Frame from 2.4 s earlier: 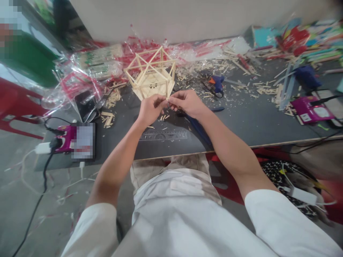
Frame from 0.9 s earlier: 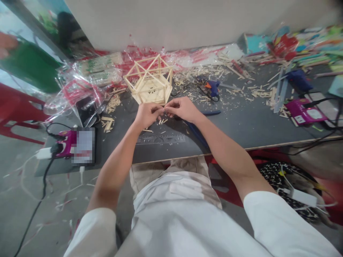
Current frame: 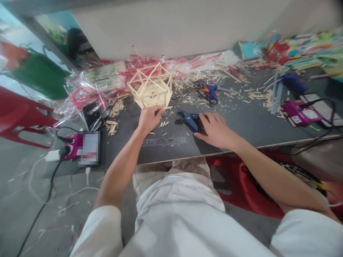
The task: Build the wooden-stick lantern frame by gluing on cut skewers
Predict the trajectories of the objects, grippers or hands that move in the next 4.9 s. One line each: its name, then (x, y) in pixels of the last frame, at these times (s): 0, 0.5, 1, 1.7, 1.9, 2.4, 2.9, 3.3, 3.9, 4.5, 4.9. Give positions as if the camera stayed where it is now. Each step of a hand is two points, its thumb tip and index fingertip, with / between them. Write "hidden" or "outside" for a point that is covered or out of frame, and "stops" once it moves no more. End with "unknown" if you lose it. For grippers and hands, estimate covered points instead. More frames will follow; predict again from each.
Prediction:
blue-handled cutting pliers: (193, 123) (192, 115) (185, 115) (181, 115) (178, 115) (176, 113) (177, 111) (186, 110) (194, 120) (192, 121) (182, 127)
short wooden stick piece: (166, 109) (165, 107) (164, 106) (166, 107) (167, 108) (167, 107) (168, 105) (164, 110) (163, 114) stops
right hand: (195, 132)/(200, 115) (193, 121)/(196, 124) (180, 121)/(185, 126) (177, 121)/(182, 125) (175, 122)/(181, 127) (177, 119)/(184, 131) (179, 120)/(182, 131) (187, 117)/(191, 127) (194, 127)/(204, 120) (193, 128)/(204, 118) (206, 105)/(202, 104)

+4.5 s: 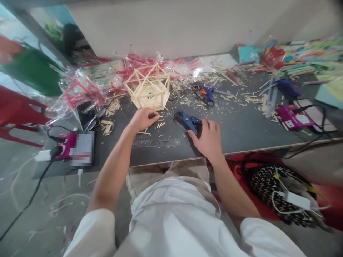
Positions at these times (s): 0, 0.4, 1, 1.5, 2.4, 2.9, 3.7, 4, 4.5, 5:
blue-handled cutting pliers: (189, 124) (179, 129) stops
short wooden stick piece: (160, 116) (161, 116) (162, 109) stops
left hand: (159, 117)/(159, 119) (159, 117)/(159, 118) (160, 111)/(160, 111) (166, 111)/(165, 112) (166, 114)/(165, 113) (166, 114)/(165, 113) (167, 113)/(165, 115) (169, 115)/(166, 116) (166, 107)/(165, 116) (164, 108)/(165, 114)
right hand: (190, 131)/(201, 121) (203, 108)/(199, 106) (178, 102)/(178, 100) (166, 110)/(171, 109) (164, 112)/(168, 111) stops

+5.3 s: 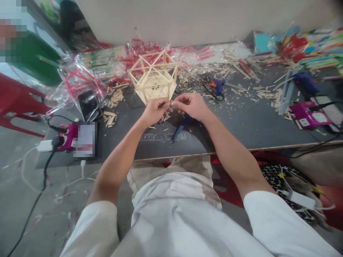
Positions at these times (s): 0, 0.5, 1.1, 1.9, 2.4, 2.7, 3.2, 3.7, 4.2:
blue-handled cutting pliers: (184, 123) (184, 123) (184, 123) (192, 119) (195, 120) (195, 116) (185, 111) (182, 110) (180, 107)
short wooden stick piece: (170, 103) (172, 103) (170, 103) (164, 97) (164, 96) (166, 97) (169, 97) stops
left hand: (172, 103)/(172, 109) (173, 106)/(172, 109) (172, 104)/(170, 108) (163, 97)/(164, 102) (163, 97)/(165, 102) (164, 97)/(166, 102) (166, 97)/(166, 102) (171, 101)/(169, 103) (171, 100)/(170, 101)
right hand: (171, 105)/(174, 106) (170, 106)/(174, 107) (172, 102)/(173, 100) (180, 133)/(194, 114) (197, 135)/(207, 118) (201, 126)/(204, 123) (182, 120)/(186, 125) (181, 123)/(184, 125) (183, 111)/(182, 128)

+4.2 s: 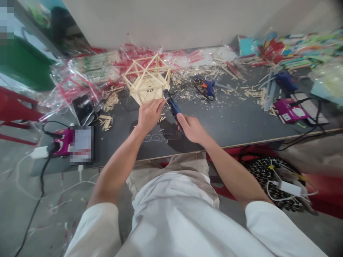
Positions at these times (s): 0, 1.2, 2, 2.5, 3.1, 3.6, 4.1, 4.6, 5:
blue-handled cutting pliers: (174, 108) (198, 116) (201, 115) stops
short wooden stick piece: (165, 100) (159, 105) (160, 104) (157, 102) (156, 101) (157, 100) (161, 100) stops
thin wooden skewer length: (146, 129) (146, 129) (146, 129) (146, 129) (140, 128) (164, 100) (163, 100) stops
left hand: (165, 102)/(165, 103) (157, 107)/(157, 110) (157, 106)/(157, 109) (157, 103)/(157, 104) (156, 101)/(156, 102) (157, 101)/(157, 103) (161, 102)/(160, 103) (166, 105)/(161, 104) (165, 104)/(162, 106)
right hand: (177, 112)/(178, 128) (198, 124)/(210, 115) (163, 111)/(162, 111) (158, 114)/(155, 116) (149, 125)/(149, 126) (166, 99)/(169, 99) (161, 102)/(162, 100) (162, 101)/(163, 102) (161, 102)/(161, 104)

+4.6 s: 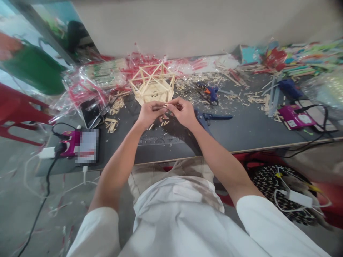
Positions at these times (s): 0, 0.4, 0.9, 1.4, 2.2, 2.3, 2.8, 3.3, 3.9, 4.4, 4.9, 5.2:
left hand: (170, 109)/(165, 108) (169, 108)/(166, 110) (169, 109)/(166, 110) (168, 112)/(165, 114) (169, 113)/(166, 113) (169, 113)/(166, 113) (168, 112)/(166, 113) (168, 112)/(166, 112) (167, 105)/(166, 113) (168, 110)/(166, 112) (164, 106)/(163, 110) (163, 104)/(163, 108)
right hand: (167, 105)/(168, 107) (166, 106)/(166, 108) (167, 108)/(167, 110) (167, 111)/(167, 112) (167, 110)/(168, 112) (167, 110)/(168, 112) (168, 110)/(168, 112) (168, 110)/(169, 112) (168, 110)/(169, 113) (170, 107)/(168, 108) (200, 132)/(210, 112) (208, 125)/(211, 121)

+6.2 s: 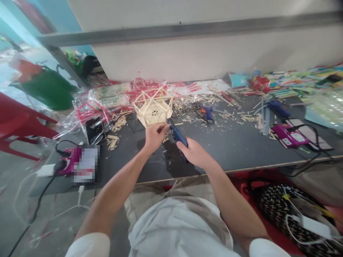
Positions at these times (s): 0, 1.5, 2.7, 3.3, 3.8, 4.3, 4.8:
blue-handled cutting pliers: (180, 137) (176, 136) (175, 134) (186, 130) (201, 143) stops
short wooden stick piece: (168, 126) (167, 125) (169, 125) (168, 126) (162, 132) stops
left hand: (168, 126)/(169, 128) (166, 126)/(167, 128) (167, 126)/(168, 128) (167, 127)/(166, 129) (160, 133)/(160, 135) (158, 130)/(159, 130) (160, 132)/(161, 132)
right hand: (177, 143)/(181, 147) (174, 139)/(177, 151) (176, 137)/(177, 151) (189, 139)/(190, 149) (200, 148)/(209, 139) stops

